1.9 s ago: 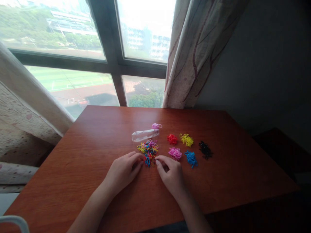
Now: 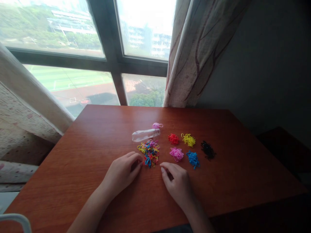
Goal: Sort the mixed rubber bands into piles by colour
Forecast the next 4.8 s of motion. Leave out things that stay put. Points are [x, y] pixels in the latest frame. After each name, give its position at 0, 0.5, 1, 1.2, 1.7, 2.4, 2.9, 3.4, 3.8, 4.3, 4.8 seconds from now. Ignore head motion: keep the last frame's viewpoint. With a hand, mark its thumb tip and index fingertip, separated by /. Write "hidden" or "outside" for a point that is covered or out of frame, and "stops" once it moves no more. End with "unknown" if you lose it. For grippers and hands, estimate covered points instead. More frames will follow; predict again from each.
red rubber band: [143, 160] [145, 155] [173, 133] [176, 132] hidden hidden hidden hidden hidden hidden hidden
left hand: [140, 164]/[142, 165] [144, 159]/[145, 159] [170, 135]/[170, 136] [171, 133]/[172, 134] [149, 151]/[152, 151] [140, 163]/[144, 163] [142, 164]/[145, 164] [141, 164]/[145, 164] [141, 165]/[146, 165] [143, 167]/[148, 165] [144, 166]/[148, 168]
right hand: [165, 169]/[159, 167] [165, 169]/[159, 168] [164, 169]/[158, 168] [164, 169]/[158, 168] [163, 169]/[158, 169] [163, 169]/[157, 168] [162, 167]/[158, 166] [159, 165]/[158, 164] [160, 166]/[157, 165] [160, 167]/[156, 166] [155, 173]/[153, 173]

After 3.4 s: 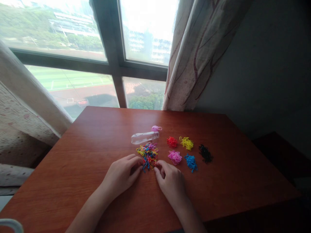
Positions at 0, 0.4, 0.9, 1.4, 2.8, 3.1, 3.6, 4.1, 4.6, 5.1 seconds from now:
black rubber band: hidden hidden hidden hidden hidden hidden hidden [151, 168] [151, 168] [147, 181]
right hand: [158, 168]/[156, 167] [159, 169]/[156, 168] [159, 170]/[155, 169] [154, 176]/[151, 176] [181, 168]/[179, 170] [159, 174]/[156, 177] [155, 173]/[153, 175] stops

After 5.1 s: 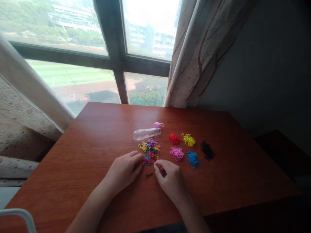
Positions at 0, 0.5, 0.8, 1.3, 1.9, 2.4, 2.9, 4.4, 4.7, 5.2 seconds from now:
black rubber band: [149, 175] [149, 175] [175, 162] [210, 155] hidden hidden hidden hidden hidden hidden
red rubber band: hidden hidden hidden hidden hidden [144, 160] [144, 160] [171, 137] [176, 135] hidden
left hand: [142, 162]/[144, 163] [141, 162]/[143, 163] [141, 161]/[143, 163] [141, 161]/[143, 162] [141, 161]/[143, 161] [141, 160]/[143, 160] [140, 161]/[142, 162] [168, 139]/[167, 141] [174, 135]/[173, 136] [148, 150]/[149, 151]
right hand: [157, 167]/[154, 169] [155, 175]/[153, 178] [179, 165]/[176, 166] [214, 156]/[214, 156] [193, 158]/[191, 158] [171, 165]/[168, 167] [170, 166]/[167, 168] [163, 169]/[159, 171] stops

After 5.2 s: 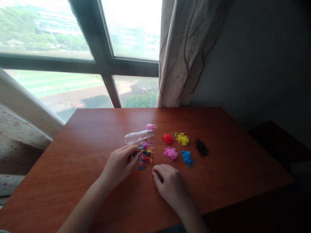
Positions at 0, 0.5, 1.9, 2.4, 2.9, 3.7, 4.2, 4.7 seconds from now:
blue rubber band: [141, 169] [141, 169] [144, 174] [194, 158] [190, 160] hidden hidden hidden
left hand: [140, 154]/[141, 155] [133, 165]/[136, 167] stops
right hand: [156, 173]/[153, 176] [155, 173]/[149, 173] [150, 176]/[148, 181] [197, 162]/[197, 163] [194, 162]/[193, 162] [157, 169]/[154, 174] [156, 165]/[153, 167] [149, 162]/[146, 162]

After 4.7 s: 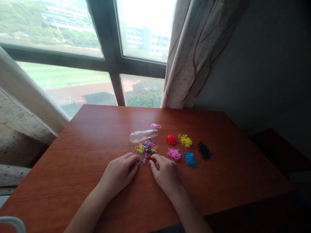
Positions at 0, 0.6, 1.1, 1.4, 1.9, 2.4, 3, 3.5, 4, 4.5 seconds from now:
black rubber band: [149, 159] [150, 160] [150, 160] [150, 161] [149, 162] [155, 160] [209, 154] hidden hidden hidden
pale pink rubber band: hidden hidden hidden [147, 163] [147, 163] [145, 163] [146, 163] [146, 162] [162, 145] [163, 130]
left hand: [138, 163]/[140, 164] [137, 163]/[140, 164] [137, 163]/[140, 164] [139, 163]/[143, 163] [144, 165]/[147, 166] [139, 164]/[143, 164] [140, 164]/[142, 165] [141, 164]/[143, 165] [159, 146]/[158, 148] [165, 138]/[165, 139]
right hand: [153, 161]/[150, 161] [154, 161]/[151, 162] [154, 162]/[151, 162] [154, 162]/[151, 162] [152, 164]/[150, 165] [159, 163]/[156, 163] [212, 155]/[212, 155] [202, 160]/[201, 159] [161, 176]/[156, 177] [162, 174]/[157, 175]

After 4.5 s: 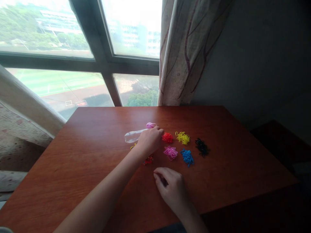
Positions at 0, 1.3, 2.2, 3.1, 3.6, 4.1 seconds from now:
blue rubber band: hidden [138, 162] [144, 166] [155, 164] [190, 157] [188, 157]
left hand: [161, 137]/[162, 138] [132, 161]/[136, 161] [139, 167]/[144, 166] [136, 163]/[140, 164] stops
right hand: [157, 174]/[153, 175] [157, 166]/[153, 168] [149, 169]/[146, 169] [159, 166]/[157, 169] [192, 158]/[192, 159] [192, 160]/[193, 160]

